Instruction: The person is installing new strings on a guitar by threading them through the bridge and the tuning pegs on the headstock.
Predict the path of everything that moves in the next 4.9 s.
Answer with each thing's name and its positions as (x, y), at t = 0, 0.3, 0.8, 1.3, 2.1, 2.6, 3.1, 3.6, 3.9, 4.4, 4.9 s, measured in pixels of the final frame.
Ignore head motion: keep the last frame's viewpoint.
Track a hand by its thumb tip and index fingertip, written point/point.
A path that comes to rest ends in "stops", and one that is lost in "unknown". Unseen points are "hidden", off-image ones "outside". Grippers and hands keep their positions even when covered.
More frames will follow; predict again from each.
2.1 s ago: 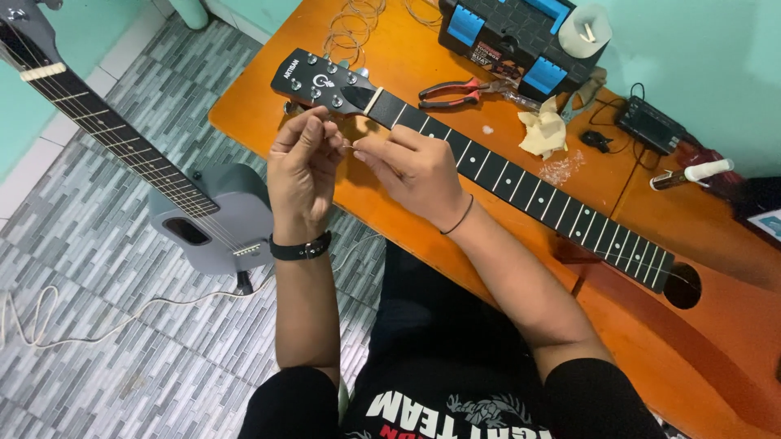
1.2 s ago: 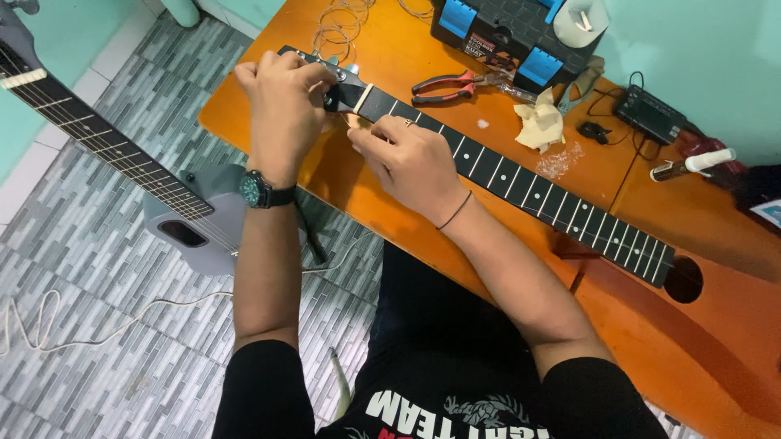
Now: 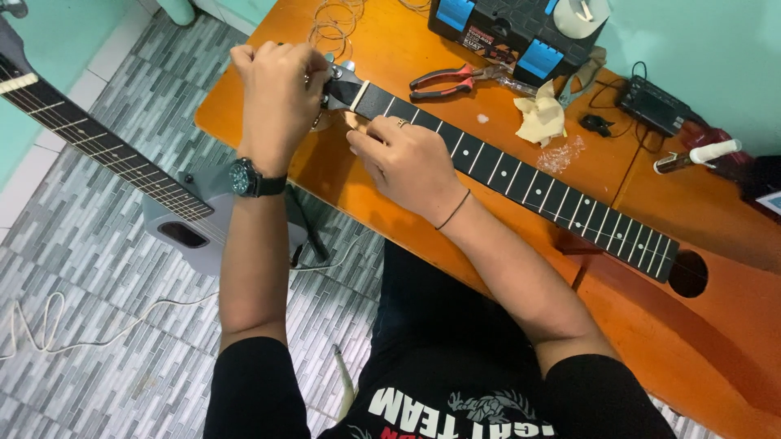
thin metal guitar string: (339, 121) (340, 119) (343, 117) (351, 79) (334, 68) (337, 60) (339, 57) (340, 58) (344, 72) (339, 69) (345, 53)
left hand: (321, 67)/(321, 78) (317, 63)/(320, 78) (318, 50)/(320, 67) (330, 67)/(324, 66) (309, 79)/(329, 75) (322, 71)/(317, 80) (330, 76)/(327, 79) (328, 79)/(328, 83) (334, 82)/(335, 82) (334, 92)/(336, 94) (334, 85)/(334, 77)
right hand: (362, 139)/(356, 140) (363, 135)/(356, 133) (361, 138)/(357, 136) (367, 83)/(370, 83) (343, 64)/(349, 62) (350, 52)/(357, 57) (354, 45)/(358, 49) (354, 50)/(354, 54) (357, 49)/(332, 38) (349, 51)/(347, 63) (379, 26)/(369, 33)

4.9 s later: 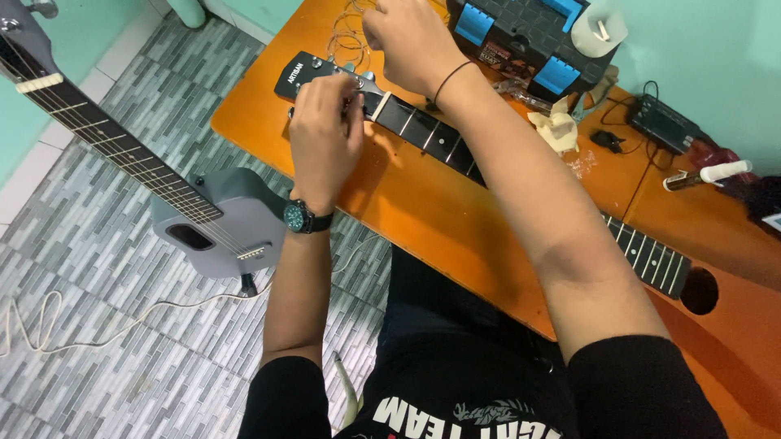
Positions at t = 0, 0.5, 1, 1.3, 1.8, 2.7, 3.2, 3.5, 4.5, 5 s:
left hand: (355, 95)/(356, 88) (374, 82)/(368, 83) (366, 81)/(357, 85) (356, 80)/(359, 73) (360, 76)/(362, 72) (348, 60)/(350, 68) stops
right hand: (397, 38)/(387, 45) (395, 35)/(386, 43) (410, 64)/(386, 70) (402, 46)/(388, 53) unknown

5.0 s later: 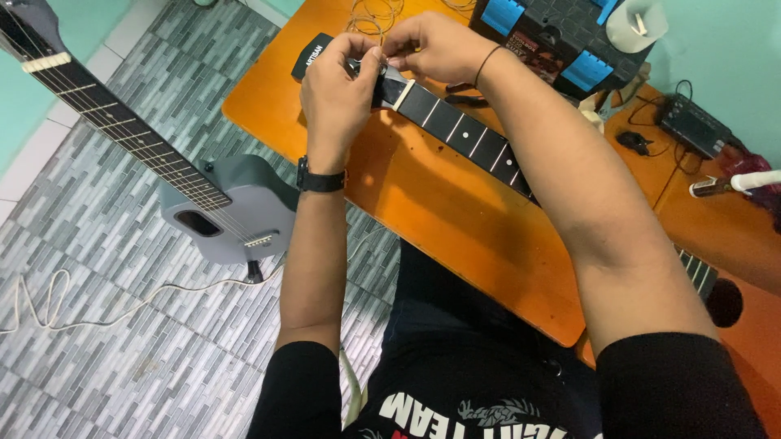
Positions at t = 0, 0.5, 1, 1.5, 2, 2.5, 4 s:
left hand: (374, 51)/(376, 55) (389, 47)/(391, 52) (376, 44)/(378, 52) (361, 43)/(364, 45) (355, 54)/(361, 57) (357, 68)/(356, 63) (349, 71)/(354, 70)
right hand: (389, 64)/(390, 66) (390, 63)/(395, 67) (381, 55)/(391, 56) (376, 54)/(394, 56) (379, 47)/(398, 54) (377, 50)/(396, 56) (397, 64)/(385, 58)

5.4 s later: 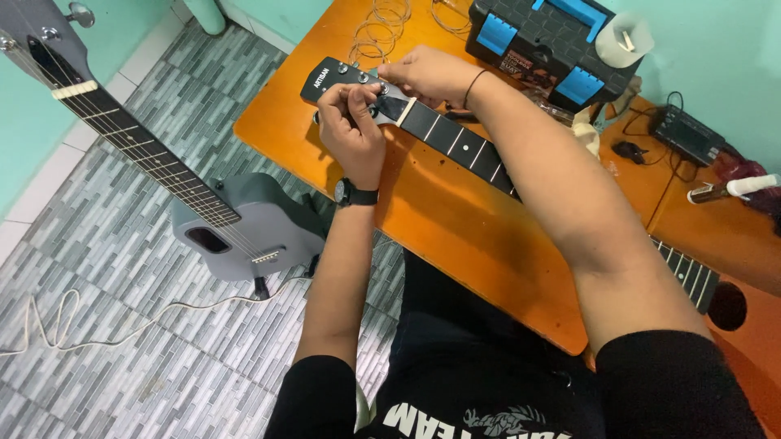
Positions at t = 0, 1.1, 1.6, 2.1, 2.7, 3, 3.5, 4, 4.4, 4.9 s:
right hand: (376, 70)/(408, 92) (386, 79)/(399, 89) (387, 81)/(396, 88) (382, 77)/(397, 87) (377, 71)/(414, 90) (393, 83)/(390, 82) (389, 83)/(390, 85) (382, 77)/(401, 86) (378, 56)/(415, 89) (377, 60)/(413, 95)

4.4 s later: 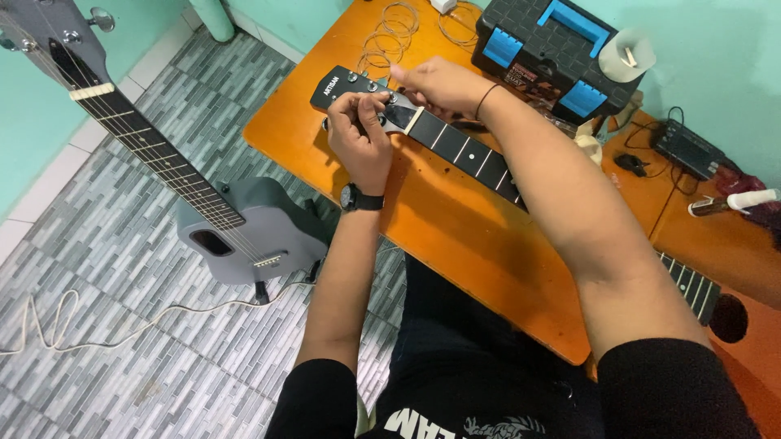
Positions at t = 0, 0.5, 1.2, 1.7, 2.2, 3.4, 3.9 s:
right hand: (389, 65)/(424, 98) (387, 70)/(422, 104) (395, 88)/(406, 98) (384, 84)/(414, 100) (382, 76)/(423, 99) (387, 84)/(417, 98) (383, 75)/(407, 91)

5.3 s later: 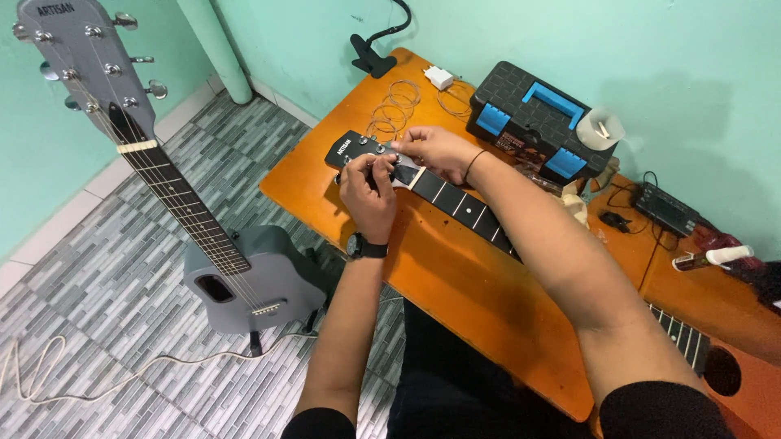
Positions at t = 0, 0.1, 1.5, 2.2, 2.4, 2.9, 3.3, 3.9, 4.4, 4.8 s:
right hand: (394, 143)/(401, 150) (396, 146)/(401, 150) (399, 143)/(406, 152) (414, 157)/(406, 153) (405, 145)/(407, 147) (401, 150)/(407, 161) (396, 136)/(421, 163) (398, 149)/(417, 159) (400, 132)/(420, 164) (395, 148)/(416, 158)

